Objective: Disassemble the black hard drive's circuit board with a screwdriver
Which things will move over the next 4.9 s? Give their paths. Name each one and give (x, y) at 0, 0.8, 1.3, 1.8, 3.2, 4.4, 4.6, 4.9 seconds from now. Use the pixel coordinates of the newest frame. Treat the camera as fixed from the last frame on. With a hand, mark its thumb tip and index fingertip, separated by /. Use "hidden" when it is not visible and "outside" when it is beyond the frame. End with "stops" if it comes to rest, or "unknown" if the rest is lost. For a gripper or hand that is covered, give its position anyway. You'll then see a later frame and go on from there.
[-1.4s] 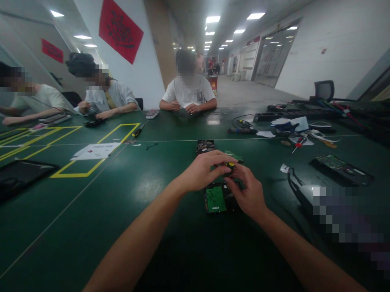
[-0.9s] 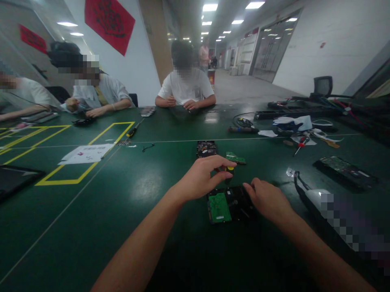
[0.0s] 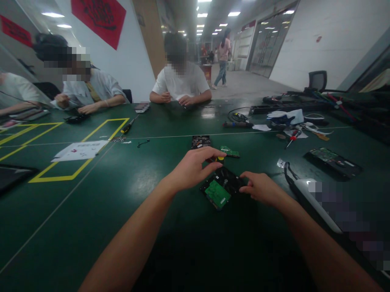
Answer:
black and yellow screwdriver: (220, 163) (216, 161) (213, 159) (211, 159) (230, 175) (218, 161) (220, 159) (218, 161)
black hard drive with green circuit board: (222, 187) (217, 184) (216, 182) (219, 182) (223, 186) (219, 179) stops
left hand: (221, 164)/(227, 156) (217, 162)/(223, 155) (214, 161)/(218, 154) (214, 162)/(217, 156) (236, 178)/(242, 172) (223, 161)/(228, 155) (227, 158)/(229, 154) (229, 164)/(219, 160)
right hand: (243, 188)/(239, 181) (205, 197)/(227, 167) (198, 195)/(225, 165) (207, 194)/(224, 164) (234, 180)/(232, 172) (231, 175)/(227, 168) (228, 177)/(226, 168) (229, 178)/(226, 167)

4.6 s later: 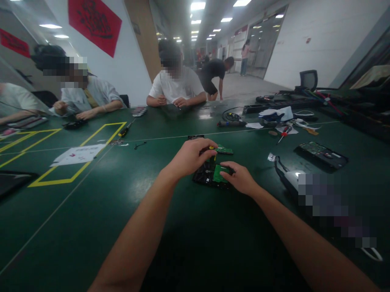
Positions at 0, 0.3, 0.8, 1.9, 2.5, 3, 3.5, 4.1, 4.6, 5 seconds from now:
black and yellow screwdriver: (211, 153) (209, 155) (218, 159) (214, 159) (213, 160) (217, 162) (212, 158) (216, 160) stops
left hand: (217, 152)/(220, 149) (219, 158)/(210, 154) (220, 158)/(229, 151) (219, 157)/(224, 155) (217, 150)/(223, 154) (222, 155)/(223, 158) (221, 156)/(211, 154) (222, 157)/(220, 157) (222, 156)/(223, 158) (222, 157)/(224, 157)
right hand: (222, 173)/(220, 165) (222, 174)/(220, 164) (223, 171)/(222, 164) (230, 164)/(229, 164) (231, 166)/(229, 164) (230, 167)/(227, 165) (226, 170)/(225, 165) stops

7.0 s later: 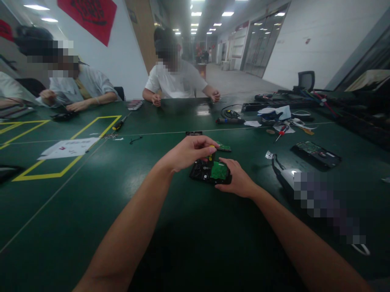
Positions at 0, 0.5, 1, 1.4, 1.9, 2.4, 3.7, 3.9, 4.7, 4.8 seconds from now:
left hand: (217, 150)/(219, 148) (211, 144)/(214, 142) (212, 145)/(214, 144) (216, 150)/(211, 149) (215, 149)/(216, 147) (207, 145)/(215, 141) (218, 146)/(221, 143) (216, 143)/(218, 143) (219, 151)/(213, 148) (218, 149)/(211, 147)
right hand: (218, 185)/(218, 158) (213, 183)/(217, 159) (221, 171)/(220, 161) stops

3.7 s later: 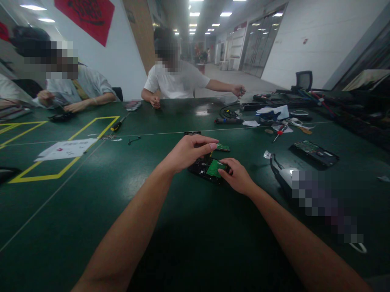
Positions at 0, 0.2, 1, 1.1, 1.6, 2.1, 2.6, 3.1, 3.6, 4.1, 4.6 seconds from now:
left hand: (217, 146)/(220, 144) (214, 144)/(217, 144) (218, 151)/(211, 148) (217, 150)/(209, 147) (209, 143)/(217, 140) (211, 146)/(213, 143) (216, 145)/(218, 144) (212, 145)/(217, 145) (217, 152)/(211, 150) (216, 147)/(219, 147) (213, 144)/(216, 146)

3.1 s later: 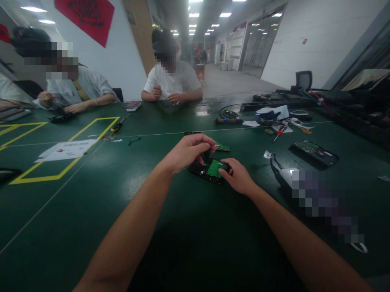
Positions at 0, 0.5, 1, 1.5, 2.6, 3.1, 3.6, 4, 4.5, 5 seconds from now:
left hand: (212, 145)/(216, 145) (217, 152)/(211, 150) (216, 147)/(218, 147) (212, 144)/(216, 146) (209, 143)/(213, 145) (215, 147)/(217, 150) (214, 146)/(215, 148) (212, 144)/(217, 147) (215, 147)/(215, 150) (212, 146)/(216, 147)

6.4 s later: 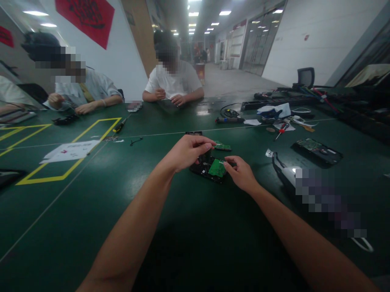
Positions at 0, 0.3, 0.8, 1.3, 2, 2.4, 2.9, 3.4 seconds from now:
black and yellow screwdriver: (208, 155) (208, 155) (210, 155) (211, 155) (212, 154) (213, 154) (217, 153) (211, 151)
left hand: (212, 146)/(217, 147) (211, 146)/(218, 146) (213, 147)/(220, 147) (219, 148)/(220, 149) (215, 149)/(220, 150) (215, 150)/(221, 152) (220, 151)/(229, 149) (221, 152)/(213, 152)

